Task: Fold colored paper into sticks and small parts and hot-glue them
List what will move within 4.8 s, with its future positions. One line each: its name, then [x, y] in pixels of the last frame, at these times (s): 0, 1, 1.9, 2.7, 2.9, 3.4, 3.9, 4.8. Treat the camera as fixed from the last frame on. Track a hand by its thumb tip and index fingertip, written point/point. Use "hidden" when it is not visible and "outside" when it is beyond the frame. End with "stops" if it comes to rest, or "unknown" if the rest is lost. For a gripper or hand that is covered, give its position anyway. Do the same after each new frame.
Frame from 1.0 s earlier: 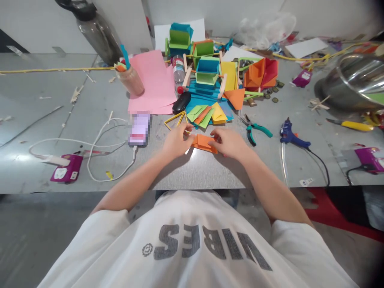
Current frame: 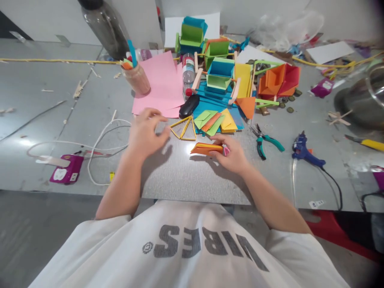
orange and yellow folded paper stack: [207, 149] [205, 156] [205, 159] [200, 150] [195, 151] [194, 147] [194, 150] [199, 154]
left hand: [167, 130]/[168, 126] [138, 126]/[144, 126] [204, 154]/[201, 159] [199, 153]/[203, 144] [197, 154]/[202, 144] [197, 152]/[202, 139] [197, 162]/[200, 134] [203, 175]/[199, 139]
right hand: [211, 151]/[208, 139] [211, 160]/[209, 151] [208, 157]/[213, 140] [202, 163]/[198, 155] [199, 164]/[194, 155] [221, 147]/[219, 145] [239, 139]/[236, 138] [215, 169]/[218, 167]

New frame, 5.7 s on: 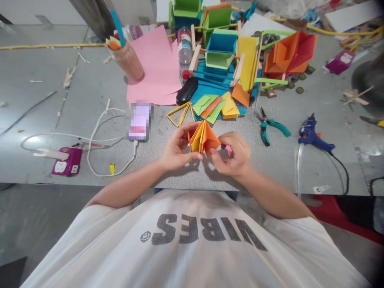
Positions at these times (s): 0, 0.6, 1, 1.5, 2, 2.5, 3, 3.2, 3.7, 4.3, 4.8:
left hand: [203, 159]/[198, 125] [192, 139]/[198, 131] [189, 148]/[200, 132] [192, 141]/[197, 135] [185, 130]/[196, 131] [204, 158]/[205, 131] [199, 154]/[206, 129] [198, 156]/[207, 130] [196, 153]/[207, 131] [197, 152]/[206, 133] [199, 143]/[206, 140]
right hand: [211, 150]/[216, 147] [217, 134]/[217, 133] [219, 130]/[218, 128] [218, 134]/[218, 130] [214, 137]/[216, 135] [210, 152]/[216, 143] [202, 149]/[214, 137] [203, 145]/[211, 142] [220, 131]/[221, 139] [282, 103]/[273, 112] [215, 138]/[216, 130]

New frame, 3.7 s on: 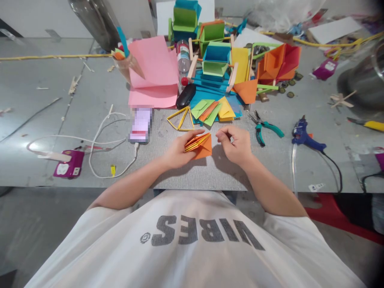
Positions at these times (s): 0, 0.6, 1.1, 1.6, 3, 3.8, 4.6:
orange and yellow folded paper stack: [199, 146] [198, 145] [197, 143] [199, 150] [194, 144] [191, 140] [190, 139]
blue hot glue gun: [304, 136] [304, 136] [304, 136] [304, 136] [304, 136] [305, 131] [231, 128]
left hand: [195, 154]/[205, 133] [196, 153]/[204, 134] [197, 143]/[204, 141] [202, 158]/[213, 156] [191, 146]/[206, 138] [186, 137]/[203, 130] [185, 129]/[198, 132]
right hand: [217, 132]/[218, 140] [272, 105]/[265, 114] [212, 138]/[213, 131] [208, 142]/[210, 146] [218, 128]/[217, 124] [299, 135]/[305, 134] [229, 135]/[221, 138]

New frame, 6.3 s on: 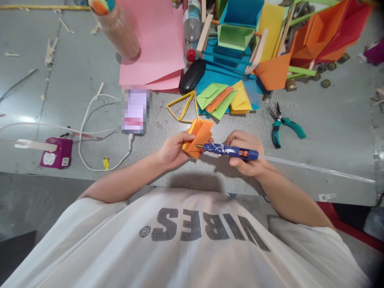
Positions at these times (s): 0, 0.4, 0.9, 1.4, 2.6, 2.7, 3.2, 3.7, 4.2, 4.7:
blue hot glue gun: [231, 151] [235, 148] [241, 143] [236, 152] [238, 146] [240, 144] [244, 144] [244, 145] [245, 146] [248, 144]
left hand: [195, 134]/[208, 135] [194, 141]/[208, 133] [192, 138]/[209, 133] [189, 134]/[206, 131] [190, 139]/[210, 133] [190, 139]/[210, 133] [191, 140]/[210, 132] [193, 146]/[212, 136] [192, 144]/[211, 135] [188, 142]/[208, 133]
right hand: [228, 165]/[231, 158] [231, 161]/[234, 155] [235, 156]/[234, 150] [235, 165]/[233, 158] [231, 157]/[236, 153] [232, 155]/[235, 152] [237, 158]/[233, 149] [237, 157]/[237, 153] [235, 157]/[239, 151] [237, 154]/[243, 150]

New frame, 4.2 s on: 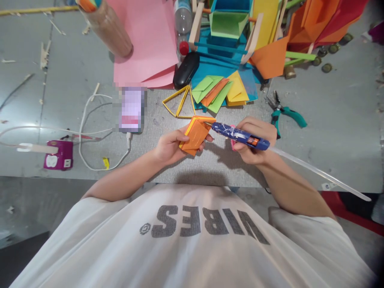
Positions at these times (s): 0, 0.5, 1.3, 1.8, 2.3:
left hand: [188, 138]/[208, 129] [184, 137]/[204, 127] [179, 123]/[198, 120] [183, 124]/[201, 122] [183, 126]/[193, 123]
right hand: [231, 148]/[237, 143] [233, 145]/[241, 142] [233, 148]/[229, 134] [234, 149]/[232, 140] [238, 147]/[237, 144]

